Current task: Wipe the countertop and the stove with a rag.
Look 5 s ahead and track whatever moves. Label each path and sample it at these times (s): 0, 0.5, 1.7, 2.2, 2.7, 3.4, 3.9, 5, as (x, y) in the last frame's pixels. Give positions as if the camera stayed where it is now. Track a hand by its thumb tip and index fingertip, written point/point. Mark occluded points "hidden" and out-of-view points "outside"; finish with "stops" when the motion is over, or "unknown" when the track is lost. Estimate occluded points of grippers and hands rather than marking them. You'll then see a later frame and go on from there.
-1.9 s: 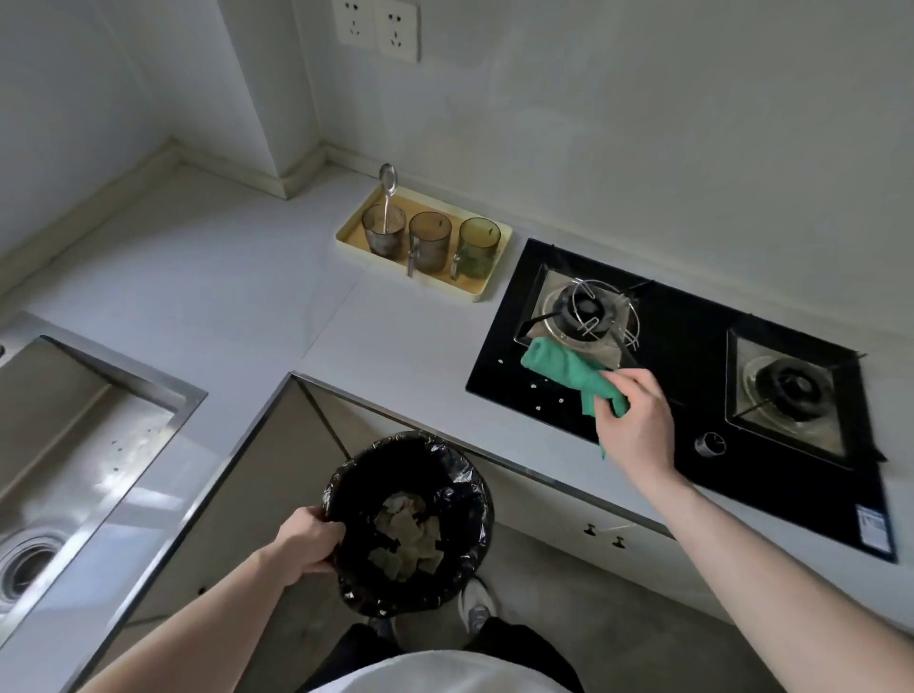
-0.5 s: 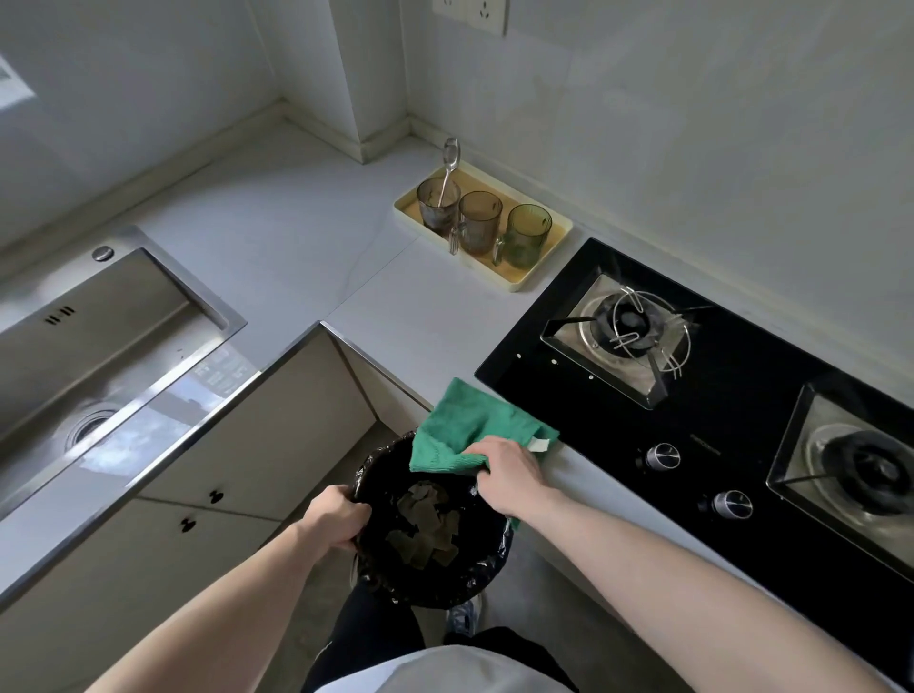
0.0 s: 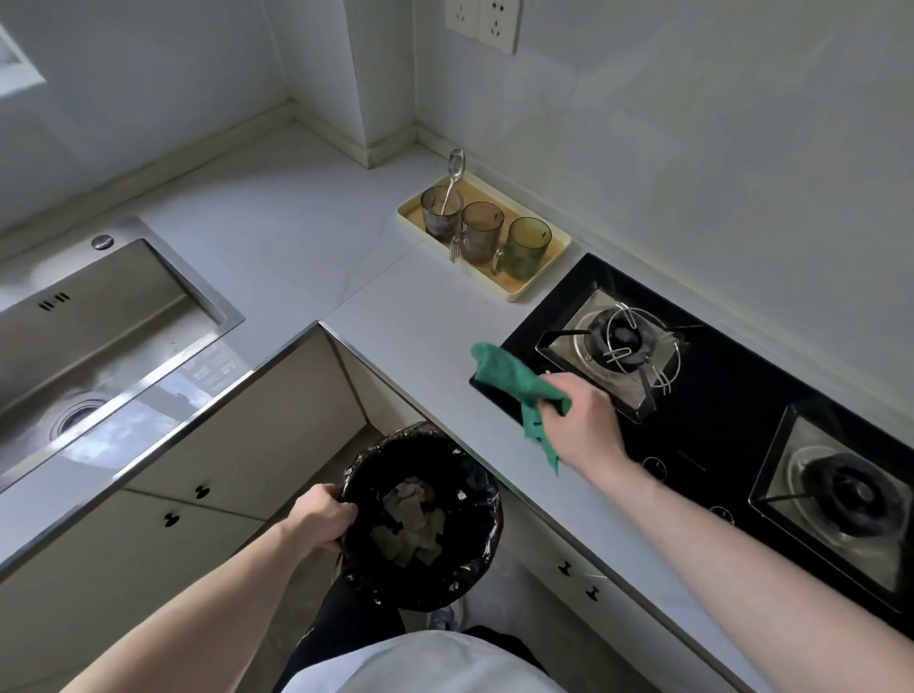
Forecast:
green rag: (518, 383) (569, 363) (481, 359) (392, 458) (482, 331) (454, 376) (421, 450) (468, 475)
trash bin with black liner: (420, 520) (420, 513) (412, 505) (409, 512) (413, 508) (409, 504) (401, 509) (423, 552)
left hand: (346, 514)/(352, 513) (344, 511)/(352, 511) (336, 502)/(343, 500) (336, 505)/(340, 504) (338, 506)/(342, 505) (332, 510)/(338, 510) (327, 517)/(330, 515) (348, 557)/(351, 553)
right hand: (543, 403)/(532, 392) (586, 402)/(578, 378) (504, 392)/(480, 372) (442, 477)/(408, 462) (515, 347)/(498, 327) (456, 432)/(447, 395) (447, 461)/(431, 447) (505, 511)/(487, 467)

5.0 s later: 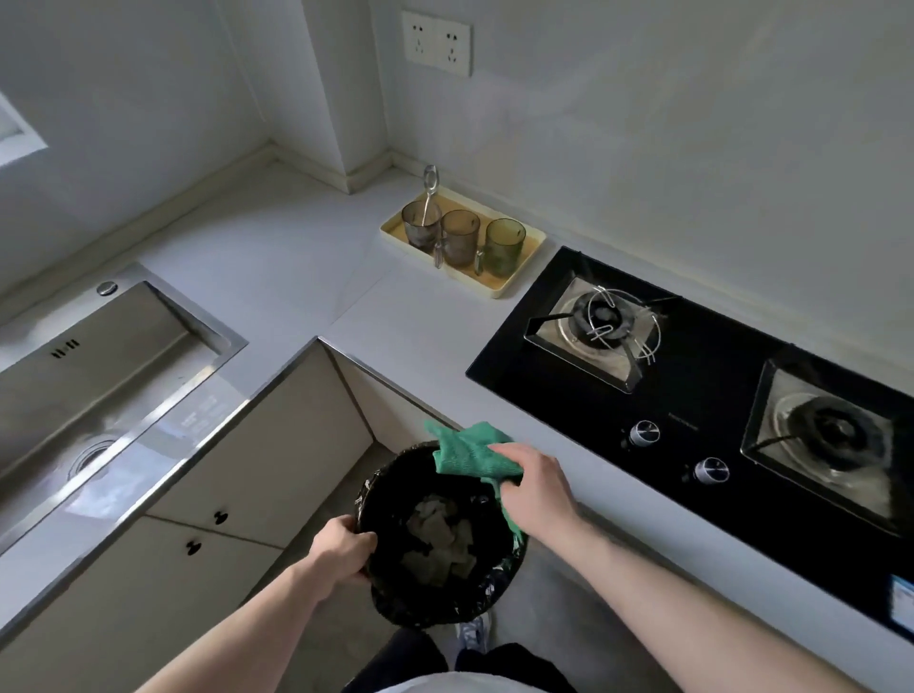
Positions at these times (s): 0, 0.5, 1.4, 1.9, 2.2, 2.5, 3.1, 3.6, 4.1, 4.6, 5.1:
green rag: (474, 453) (543, 511) (787, 509) (840, 557) (826, 559) (792, 592) outside outside outside outside outside
trash bin with black liner: (440, 534) (437, 574) (574, 641) outside outside outside outside outside outside outside outside
left hand: (368, 545)/(371, 541) (360, 579)/(364, 572) (492, 650)/(497, 644) outside outside outside outside outside outside outside outside
right hand: (512, 482)/(491, 444) (566, 544)/(553, 512) (833, 557)/(809, 516) (911, 645)/(849, 585) (883, 633)/(834, 572) (844, 670)/(796, 604) outside outside outside outside outside

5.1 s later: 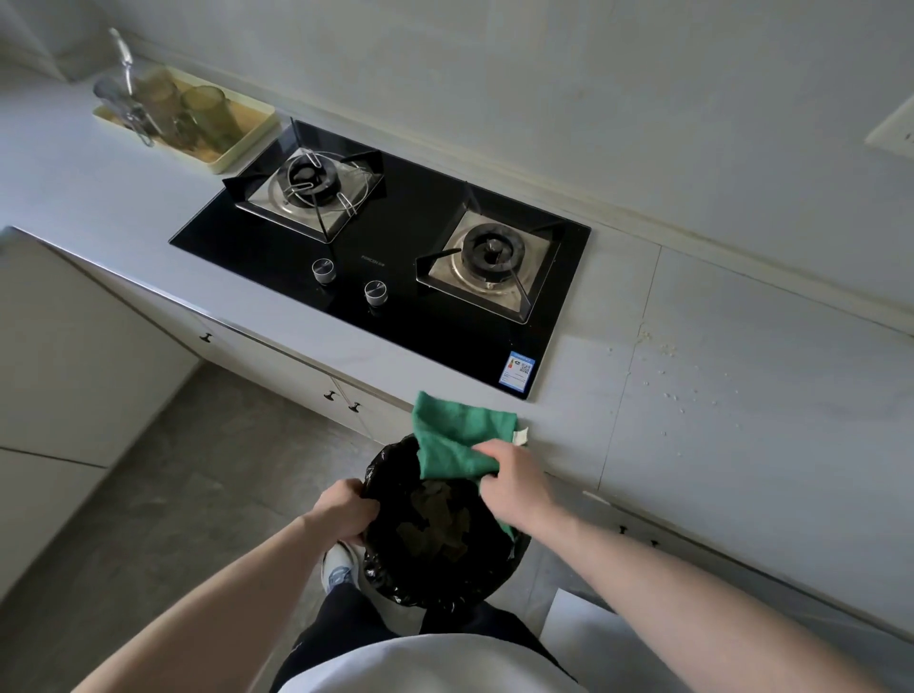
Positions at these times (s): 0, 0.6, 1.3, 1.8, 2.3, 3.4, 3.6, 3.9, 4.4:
green rag: (461, 437) (540, 341) (469, 414) (598, 379) (540, 415) (669, 414) (727, 398) (702, 402) (662, 410)
trash bin with black liner: (444, 524) (449, 520) (443, 526) (449, 523) (448, 526) (440, 530) (459, 533) (481, 542) (495, 546)
left hand: (365, 513)/(370, 512) (364, 515)/(371, 512) (361, 516)/(363, 513) (372, 521)/(374, 518) (374, 512)/(382, 510) (373, 512)/(379, 512) (388, 521)/(394, 521) (409, 539)/(412, 534) (423, 551)/(425, 546)
right hand: (497, 475)/(474, 442) (563, 375)/(547, 353) (511, 451)/(468, 427) (594, 418)/(586, 386) (530, 461)/(523, 431) (678, 443)/(673, 430) (733, 429)/(729, 412) (709, 437)/(706, 414) (650, 454)/(641, 418)

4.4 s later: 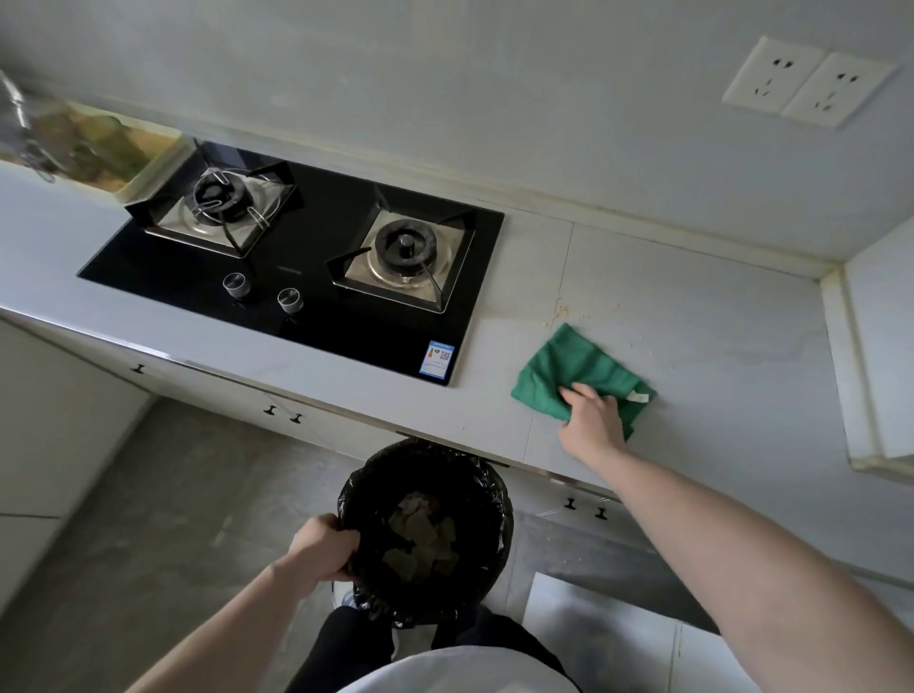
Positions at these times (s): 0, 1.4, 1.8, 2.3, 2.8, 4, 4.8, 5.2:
green rag: (578, 377) (575, 346) (544, 352) (452, 420) (426, 403) (396, 346) (392, 327) (286, 255)
trash bin with black liner: (426, 532) (433, 534) (430, 531) (416, 531) (398, 521) (341, 511) (312, 493) (254, 473)
left hand: (351, 546)/(355, 541) (354, 521)/(363, 521) (348, 524)/(358, 521) (333, 522)/(341, 523) (312, 520)/(323, 521) (257, 497)/(275, 497) (226, 489)/(245, 484) (162, 495)/(181, 496)
right hand: (571, 421)/(561, 387) (599, 376)/(586, 355) (536, 391)/(525, 363) (477, 464)/(444, 435) (438, 432)/(422, 399) (379, 383)/(401, 341) (395, 346)/(398, 323) (293, 259)/(294, 241)

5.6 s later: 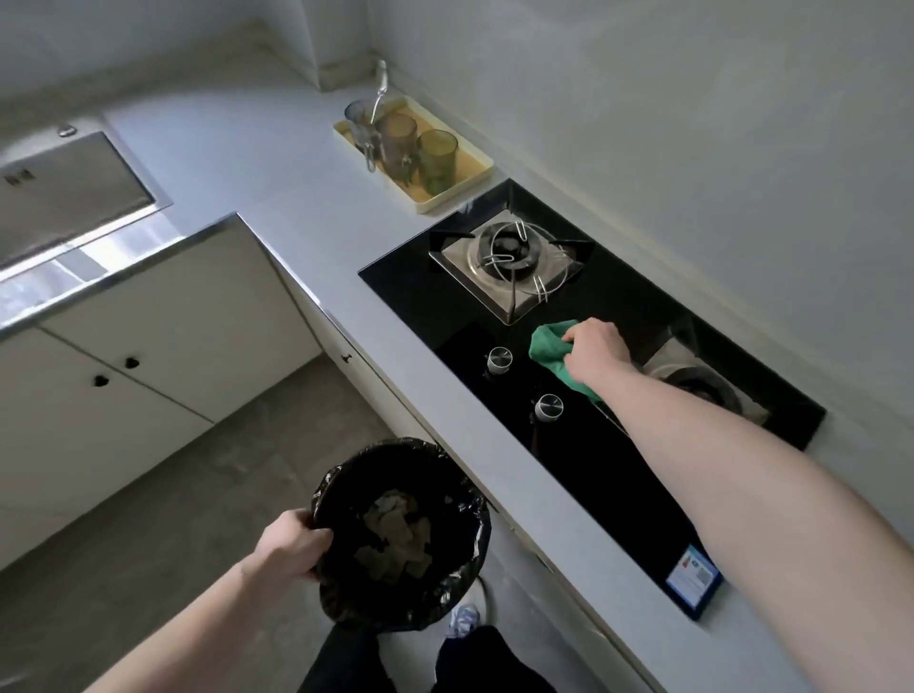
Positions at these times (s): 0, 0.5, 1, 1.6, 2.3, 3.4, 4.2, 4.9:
green rag: (557, 354) (554, 365) (436, 429) (443, 319) (397, 409) (461, 446) (671, 552) (631, 670)
trash bin with black liner: (400, 534) (379, 506) (354, 498) (335, 469) (334, 486) (369, 524) (409, 610) outside
left hand: (318, 544)/(328, 540) (308, 504)/(315, 506) (300, 479)/(307, 482) (283, 455)/(285, 457) (282, 467)/(291, 469) (313, 494)/(324, 498) (343, 562)/(352, 564) outside
right hand: (572, 355)/(563, 338) (547, 382)/(532, 368) (422, 442)/(413, 426) (442, 331)/(453, 301) (406, 428)/(408, 400) (455, 471)/(465, 454) (672, 592)/(687, 568) outside/(627, 677)

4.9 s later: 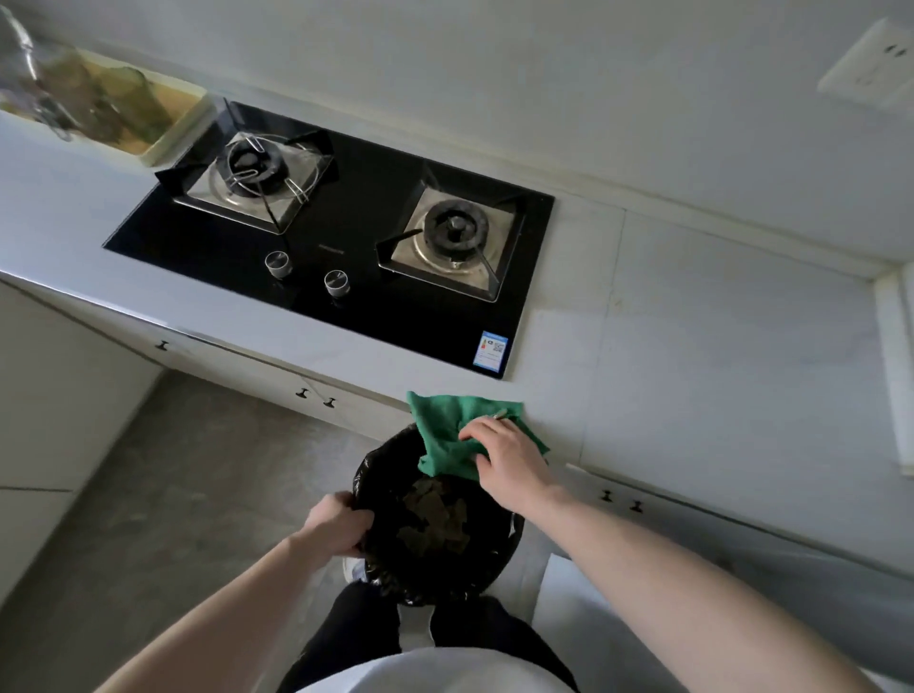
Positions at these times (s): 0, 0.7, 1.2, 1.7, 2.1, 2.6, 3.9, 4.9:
green rag: (463, 432) (638, 399) (556, 454) (521, 519) (513, 525) (498, 525) (593, 446) (613, 350)
trash bin with black liner: (437, 516) (483, 524) (477, 525) (456, 537) (456, 529) (461, 529) (456, 513) (456, 513)
left hand: (361, 524)/(368, 522) (408, 508)/(416, 506) (406, 500)/(413, 499) (404, 520)/(411, 518) (418, 522)/(419, 517) (425, 525)/(419, 517) (510, 389)/(524, 376) (489, 343)/(491, 323)
right hand: (480, 454)/(461, 437) (628, 430)/(631, 409) (562, 478)/(562, 458) (526, 543)/(530, 526) (520, 545)/(523, 528) (506, 544)/(507, 527) (607, 464)/(612, 444) (617, 372)/(620, 354)

